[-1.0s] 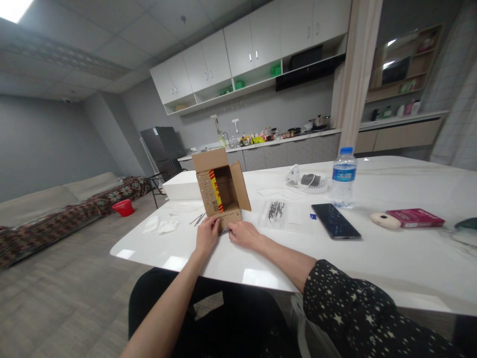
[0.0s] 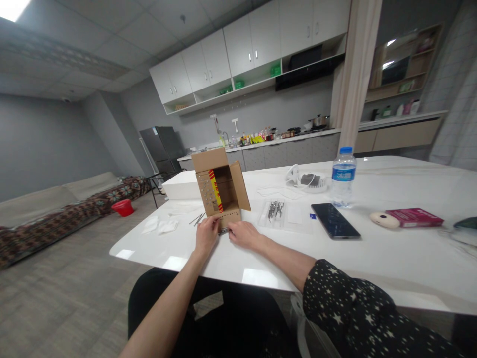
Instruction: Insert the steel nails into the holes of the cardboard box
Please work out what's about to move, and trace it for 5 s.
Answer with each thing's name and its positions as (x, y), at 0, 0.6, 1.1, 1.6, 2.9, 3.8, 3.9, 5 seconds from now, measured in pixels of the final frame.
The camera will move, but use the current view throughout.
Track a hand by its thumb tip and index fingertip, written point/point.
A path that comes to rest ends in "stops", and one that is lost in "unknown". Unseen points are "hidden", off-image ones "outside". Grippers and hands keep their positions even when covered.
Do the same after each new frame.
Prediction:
left hand: (217, 221)/(220, 219) (220, 223)/(222, 218) (219, 225)/(223, 221) (217, 225)/(220, 220) (219, 221)/(221, 220) (204, 217)/(206, 216) (204, 217)/(206, 216) (215, 222)/(218, 219)

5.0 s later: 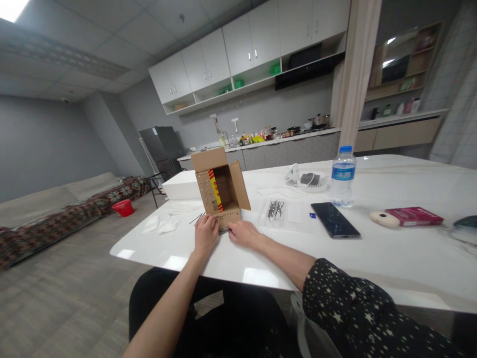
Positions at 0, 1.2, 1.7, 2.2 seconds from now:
left hand: (215, 222)/(218, 218) (224, 228)/(223, 229) stops

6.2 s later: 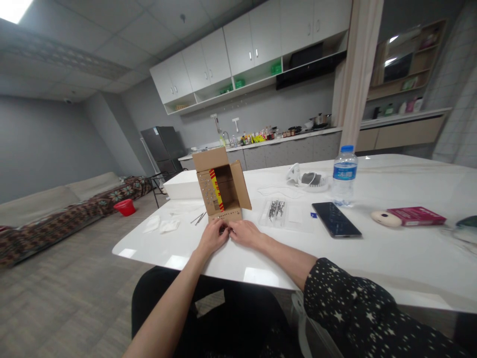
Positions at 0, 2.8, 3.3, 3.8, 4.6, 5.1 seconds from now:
left hand: (227, 228)/(228, 230) (217, 220)/(221, 217) (218, 220)/(222, 217) (219, 217)/(221, 214) (221, 224)/(223, 218) (221, 224)/(223, 220)

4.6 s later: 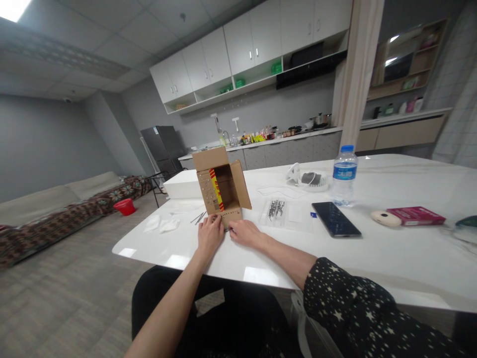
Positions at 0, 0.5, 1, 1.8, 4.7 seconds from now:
left hand: (221, 224)/(223, 218) (221, 223)/(223, 219) (227, 229)/(228, 230) (219, 223)/(220, 223) (218, 216)/(218, 214)

